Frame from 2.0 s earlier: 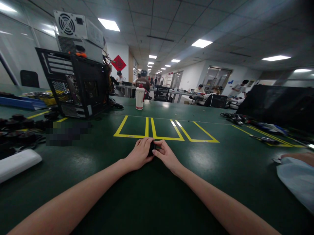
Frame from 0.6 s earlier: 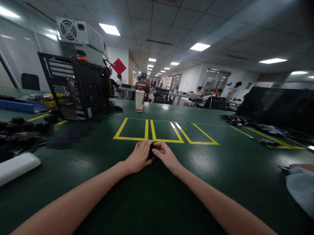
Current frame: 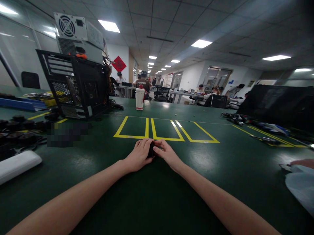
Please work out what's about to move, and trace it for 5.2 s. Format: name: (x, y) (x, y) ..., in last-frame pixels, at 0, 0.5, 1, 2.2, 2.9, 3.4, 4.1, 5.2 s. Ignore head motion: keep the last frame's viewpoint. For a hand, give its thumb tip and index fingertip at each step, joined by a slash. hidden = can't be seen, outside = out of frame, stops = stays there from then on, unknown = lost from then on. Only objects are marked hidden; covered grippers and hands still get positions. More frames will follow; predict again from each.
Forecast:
right hand: (154, 148)/(154, 144) (154, 149)/(154, 147) (153, 151)/(153, 146) (152, 153)/(152, 146) (152, 150)/(152, 147) (151, 153)/(151, 146) (152, 153)/(151, 145) (153, 150)/(152, 146)

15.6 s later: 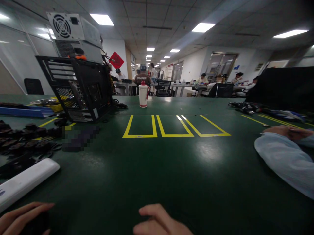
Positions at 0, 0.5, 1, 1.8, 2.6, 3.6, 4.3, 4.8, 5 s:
black computer mouse: hidden hidden hidden (162, 133) (159, 145) stops

